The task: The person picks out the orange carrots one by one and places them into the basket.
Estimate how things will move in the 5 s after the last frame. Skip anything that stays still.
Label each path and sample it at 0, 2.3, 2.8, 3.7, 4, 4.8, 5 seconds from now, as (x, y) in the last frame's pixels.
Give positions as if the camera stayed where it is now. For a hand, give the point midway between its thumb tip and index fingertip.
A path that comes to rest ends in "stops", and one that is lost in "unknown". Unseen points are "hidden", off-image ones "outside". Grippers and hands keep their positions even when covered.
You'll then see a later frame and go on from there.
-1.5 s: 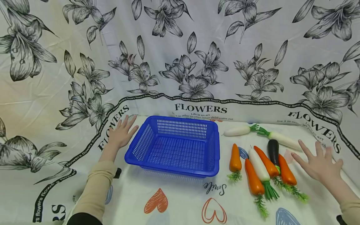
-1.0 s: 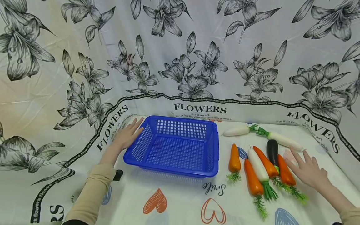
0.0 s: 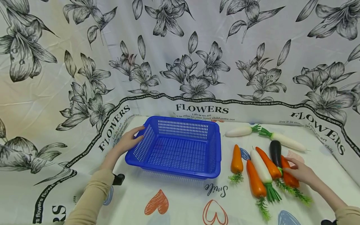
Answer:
red-orange carrot with green leaves: (289, 174) hidden (292, 168) (288, 160) (285, 155) (272, 148) (266, 147)

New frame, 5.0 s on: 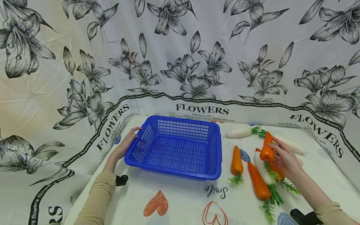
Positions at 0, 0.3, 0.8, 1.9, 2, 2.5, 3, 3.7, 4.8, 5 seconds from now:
red-orange carrot with green leaves: (267, 149) (259, 147) (242, 145) (213, 141) (209, 140) (196, 141) (192, 144) (190, 154) (185, 157) (184, 157)
right hand: (270, 141) (261, 139) (244, 136) (214, 132) (211, 132) (197, 133) (193, 137) (187, 147) (185, 156) (184, 157)

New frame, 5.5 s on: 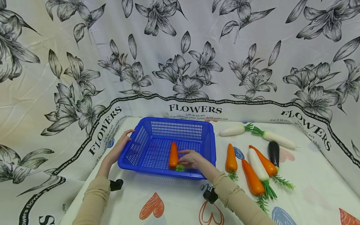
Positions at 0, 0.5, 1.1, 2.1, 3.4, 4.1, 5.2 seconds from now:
right hand: (174, 159) (174, 159) (176, 153) (182, 151) (202, 146) (216, 146) (231, 151)

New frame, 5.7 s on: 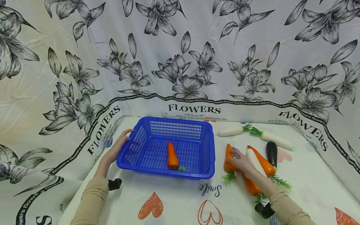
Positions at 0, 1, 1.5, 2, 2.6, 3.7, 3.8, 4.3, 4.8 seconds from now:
light orange carrot with green leaves: (229, 159) (228, 159) (228, 159) (228, 159) (230, 157) (237, 144) (237, 144) (232, 143) (228, 142)
right hand: (226, 157) (224, 158) (224, 159) (224, 159) (226, 155) (235, 140) (235, 140) (231, 140) (227, 139)

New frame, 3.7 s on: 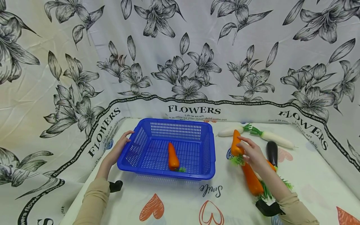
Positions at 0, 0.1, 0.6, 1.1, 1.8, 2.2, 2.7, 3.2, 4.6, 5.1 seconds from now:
light orange carrot with green leaves: (237, 144) (237, 144) (232, 144) (227, 143) (217, 141) (210, 139) (203, 140) (193, 140) (183, 148) (181, 154)
right hand: (235, 140) (235, 141) (231, 140) (227, 139) (217, 137) (210, 136) (202, 137) (192, 138) (179, 146) (176, 152)

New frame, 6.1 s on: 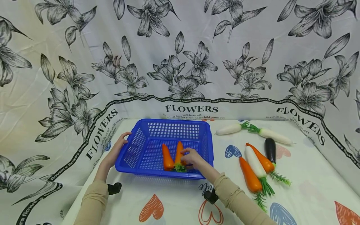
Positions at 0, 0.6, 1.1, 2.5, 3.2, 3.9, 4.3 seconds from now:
right hand: (176, 158) (175, 160) (172, 160) (175, 153) (177, 152) (189, 149) (202, 145)

